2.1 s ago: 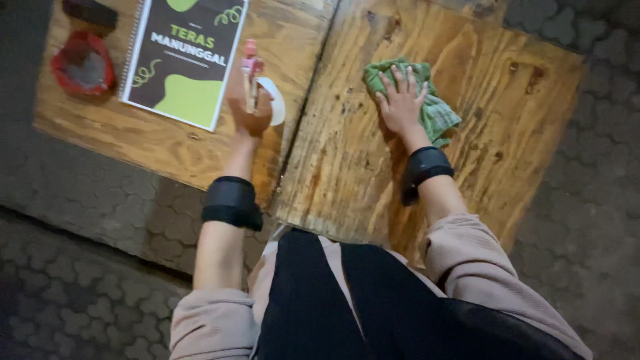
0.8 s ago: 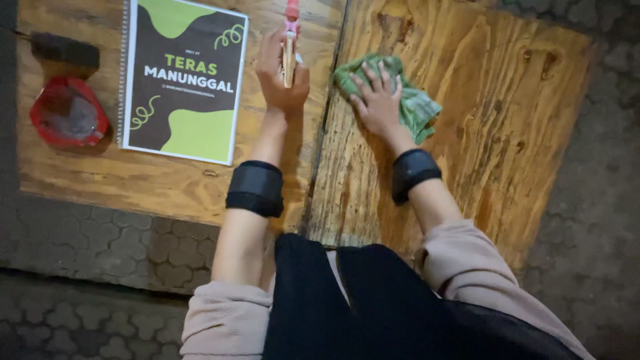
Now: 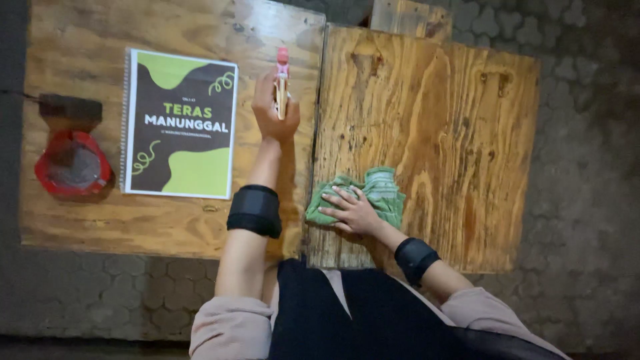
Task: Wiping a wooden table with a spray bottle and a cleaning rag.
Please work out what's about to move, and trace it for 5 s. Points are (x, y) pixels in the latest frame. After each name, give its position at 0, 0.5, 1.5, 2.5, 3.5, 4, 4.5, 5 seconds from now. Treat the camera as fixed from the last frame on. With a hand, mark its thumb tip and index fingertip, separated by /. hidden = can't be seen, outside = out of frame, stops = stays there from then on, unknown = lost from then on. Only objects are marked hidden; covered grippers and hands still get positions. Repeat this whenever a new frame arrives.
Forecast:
white spray bottle with pink nozzle: (282, 86) (286, 87) (286, 91) (301, 87) (317, 124) (321, 118) (320, 114) (314, 112)
green cleaning rag: (360, 201) (366, 124) (370, 139) (404, 79) (385, 223) (384, 168) (405, 81) (395, 157)
left hand: (285, 96)/(280, 68) (288, 95)/(287, 70) (290, 94)/(289, 83) (303, 94)/(299, 71) (319, 126)/(323, 114) (327, 111)/(325, 102) (322, 109)/(325, 101) (319, 106)/(320, 96)
right hand: (333, 225)/(319, 210) (329, 131)/(328, 110) (335, 147)/(333, 126) (371, 69)/(376, 50) (352, 235)/(350, 216) (353, 178)/(348, 159) (373, 75)/(376, 55) (361, 167)/(360, 146)

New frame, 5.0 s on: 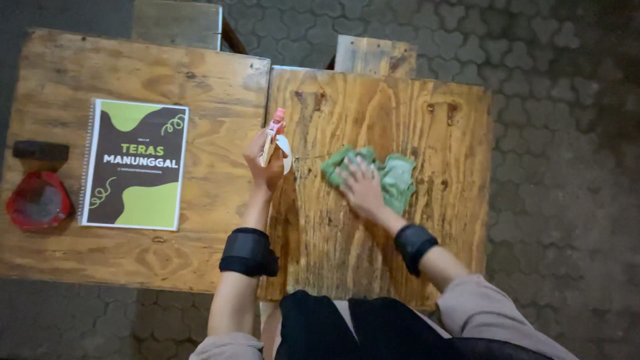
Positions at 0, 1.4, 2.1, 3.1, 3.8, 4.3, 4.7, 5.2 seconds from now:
white spray bottle with pink nozzle: (276, 142) (305, 125) (323, 132) (334, 122) (331, 128) (341, 122) stops
green cleaning rag: (372, 176) (395, 100) (380, 224) (405, 109) (406, 185) (406, 203) (436, 123) (439, 107)
left hand: (278, 136)/(282, 127) (310, 122)/(308, 110) (326, 129)/(327, 117) (334, 119)/(338, 106) (334, 127)/(336, 116) (343, 120)/(346, 107) (351, 116)/(350, 106) (348, 115)/(346, 104)
right hand: (340, 188)/(337, 168) (366, 101)/(367, 81) (351, 243)/(345, 225) (375, 107)/(376, 87) (374, 191)/(376, 170) (375, 209)/(372, 189) (404, 119)/(409, 101) (404, 104)/(409, 84)

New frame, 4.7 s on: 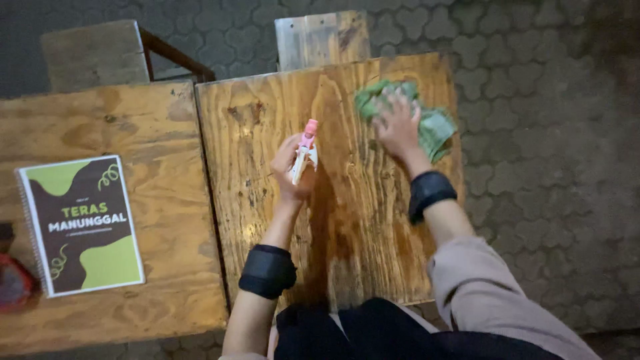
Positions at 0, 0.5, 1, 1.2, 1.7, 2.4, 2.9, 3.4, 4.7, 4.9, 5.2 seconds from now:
white spray bottle with pink nozzle: (305, 153) (300, 152) (297, 156) (291, 166) (284, 195) (229, 202) (183, 195) (179, 189) (176, 182) (182, 179) (184, 179)
green cleaning rag: (408, 119) (408, 101) (384, 211) (376, 237) (374, 145) (363, 200) (343, 186) (336, 118) (306, 99) (306, 81) (315, 121)
left hand: (307, 148)/(306, 135) (302, 151)/(301, 135) (294, 162)/(299, 141) (289, 172)/(296, 152) (286, 201)/(284, 182) (224, 201)/(226, 186) (182, 201)/(178, 176) (183, 194)/(175, 173) (180, 182)/(173, 168) (185, 180)/(172, 166) (190, 186)/(174, 169)
right hand: (375, 121)/(376, 101) (372, 104)/(373, 82) (356, 225)/(346, 205) (350, 256)/(338, 240) (343, 151)/(340, 131) (339, 222)/(325, 204) (322, 205)/(306, 190) (306, 127)/(300, 106) (275, 107)/(271, 86) (276, 86)/(274, 65) (285, 134)/(279, 112)

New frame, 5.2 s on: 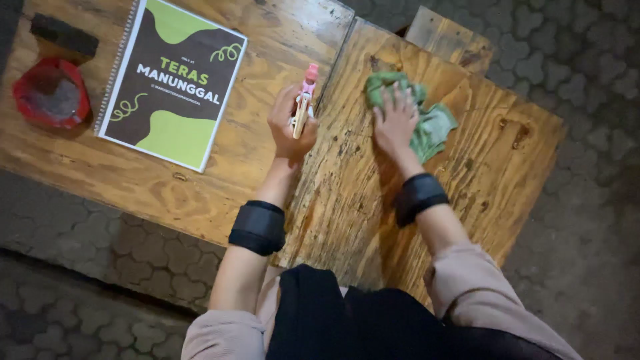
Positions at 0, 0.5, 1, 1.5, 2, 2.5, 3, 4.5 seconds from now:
white spray bottle with pink nozzle: (304, 102) (299, 103) (303, 101) (307, 98) (309, 106) (289, 128) (284, 133) (334, 148)
green cleaning rag: (412, 114) (360, 181) (391, 78) (381, 96) (342, 210) (399, 137) (332, 219) (432, 168)
left hand: (304, 111)/(303, 87) (300, 112)/(298, 84) (309, 108)/(304, 82) (307, 105)/(305, 84) (310, 111)/(314, 99) (287, 135)/(296, 116) (282, 140)/(290, 119) (336, 149)/(343, 133)
right hand: (376, 109)/(384, 87) (328, 193)/(322, 171) (355, 72)/(359, 48) (343, 102)/(344, 79) (313, 232)/(302, 216) (368, 133)/(369, 113) (308, 247)/(292, 235) (402, 167)/(406, 145)

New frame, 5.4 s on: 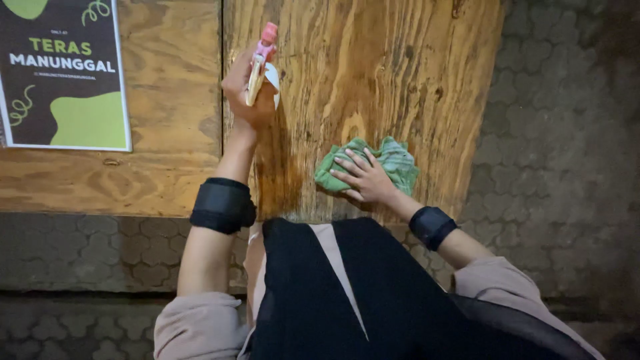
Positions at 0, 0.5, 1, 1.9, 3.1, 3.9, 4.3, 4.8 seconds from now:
white spray bottle with pink nozzle: (262, 68) (262, 64) (252, 68) (254, 67) (280, 67) (293, 57) (297, 50) (303, 55)
green cleaning rag: (368, 167) (380, 85) (379, 164) (407, 98) (446, 116) (398, 154) (420, 102) (464, 27)
left hand: (264, 68)/(265, 47) (261, 72)/(267, 47) (254, 70)/(258, 46) (256, 59)/(256, 38) (280, 64)/(285, 41) (289, 63)/(300, 37) (294, 50)/(304, 28) (308, 49)/(306, 38)
right hand: (343, 191)/(332, 171) (344, 94)/(345, 67) (349, 178)/(345, 157) (373, 97)/(379, 74) (421, 105)/(434, 87) (365, 162)/(364, 141) (381, 104)/(384, 81) (430, 13)/outside

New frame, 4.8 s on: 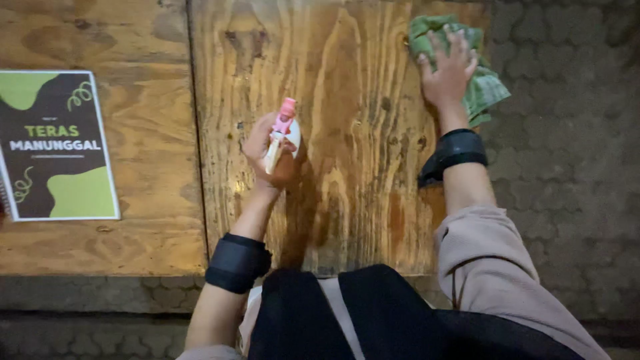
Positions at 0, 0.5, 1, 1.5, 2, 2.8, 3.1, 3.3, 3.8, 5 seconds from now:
white spray bottle with pink nozzle: (282, 136) (283, 136) (282, 139) (289, 141) (285, 138) (207, 164) (180, 175) (170, 177) (158, 169) (168, 143)
green cleaning rag: (458, 68) (439, 104) (383, 189) (397, 97) (395, 95) (352, 164) (355, 106) (352, 116) (316, 196) (305, 192)
left hand: (285, 132)/(285, 117) (283, 136)/(285, 119) (281, 144)/(284, 120) (292, 137)/(288, 120) (286, 143)/(284, 121) (208, 166)/(204, 145) (179, 175)/(175, 157) (168, 175)/(160, 154) (160, 173)/(147, 149) (179, 151)/(168, 139)
right hand: (420, 57)/(428, 34) (405, 97)/(418, 78) (351, 201)/(343, 182) (361, 98)/(360, 75) (355, 96)/(358, 72) (322, 179)/(312, 160) (314, 109)/(313, 86) (315, 123)/(314, 100) (292, 225)/(275, 211) (273, 208)/(263, 191)

